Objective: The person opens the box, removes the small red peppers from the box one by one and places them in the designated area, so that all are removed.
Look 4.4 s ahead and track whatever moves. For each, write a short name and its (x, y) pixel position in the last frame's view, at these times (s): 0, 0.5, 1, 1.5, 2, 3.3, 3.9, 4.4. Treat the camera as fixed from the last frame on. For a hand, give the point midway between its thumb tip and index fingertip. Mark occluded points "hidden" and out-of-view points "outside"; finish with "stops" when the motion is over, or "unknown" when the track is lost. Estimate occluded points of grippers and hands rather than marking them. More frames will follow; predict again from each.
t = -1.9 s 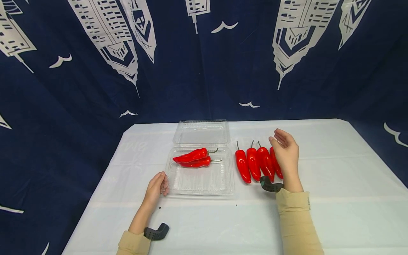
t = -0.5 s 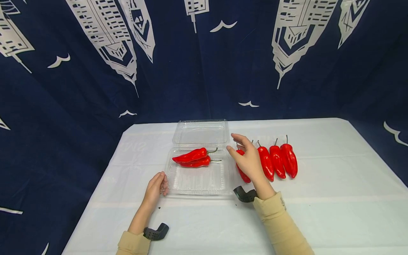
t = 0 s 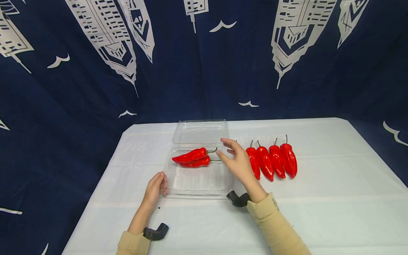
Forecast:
red pepper: (192, 155) (192, 155) (192, 155) (192, 155) (192, 155) (192, 158) (191, 168) (193, 170)
right hand: (224, 146) (218, 150) (213, 154) (211, 157) (209, 159) (209, 160) (207, 163) (208, 158)

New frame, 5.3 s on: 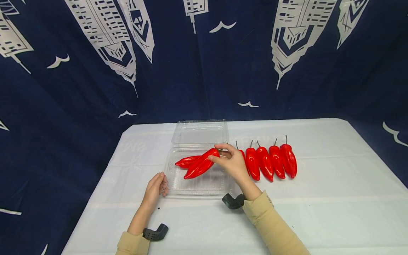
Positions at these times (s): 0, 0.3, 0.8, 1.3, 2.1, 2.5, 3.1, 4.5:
red pepper: (203, 164) (207, 162) (215, 157) (224, 152) (242, 144) (252, 142) (265, 139) (293, 142)
right hand: (217, 151) (220, 149) (228, 144) (239, 137) (259, 131) (270, 128) (287, 128) (314, 129)

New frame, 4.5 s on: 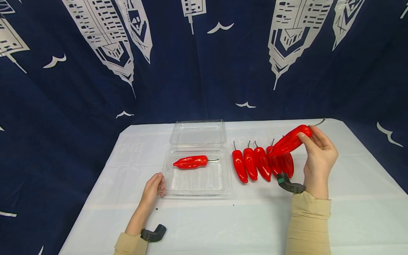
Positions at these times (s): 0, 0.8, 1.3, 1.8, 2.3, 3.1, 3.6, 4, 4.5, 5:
red pepper: (290, 142) (306, 152) (305, 156) (303, 156) (300, 156) (298, 158) stops
right hand: (310, 129) (323, 134) (319, 139) (316, 141) (311, 143) (306, 147) (306, 149) stops

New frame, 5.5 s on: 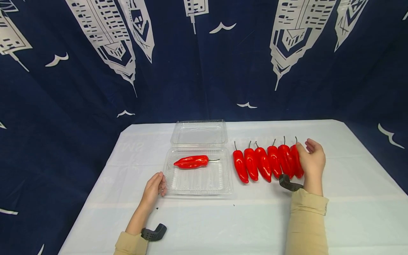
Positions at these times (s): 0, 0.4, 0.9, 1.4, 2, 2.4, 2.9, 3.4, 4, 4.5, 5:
right hand: (310, 140) (302, 135) (288, 130) (271, 128) (249, 133) (235, 139) (221, 146) (213, 154) (209, 159) (208, 163) (208, 165)

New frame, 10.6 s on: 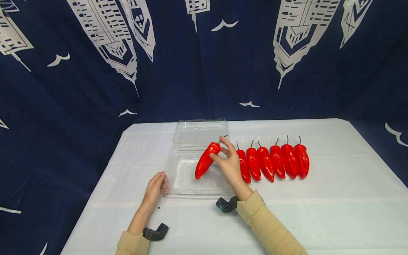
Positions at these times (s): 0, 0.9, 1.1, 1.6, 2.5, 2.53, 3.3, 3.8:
red pepper: (206, 160) (219, 155) (227, 152) (243, 148) (270, 142) (271, 142) (294, 142) (307, 146)
right hand: (220, 145) (231, 139) (237, 136) (252, 130) (278, 123) (279, 123) (306, 125) (320, 129)

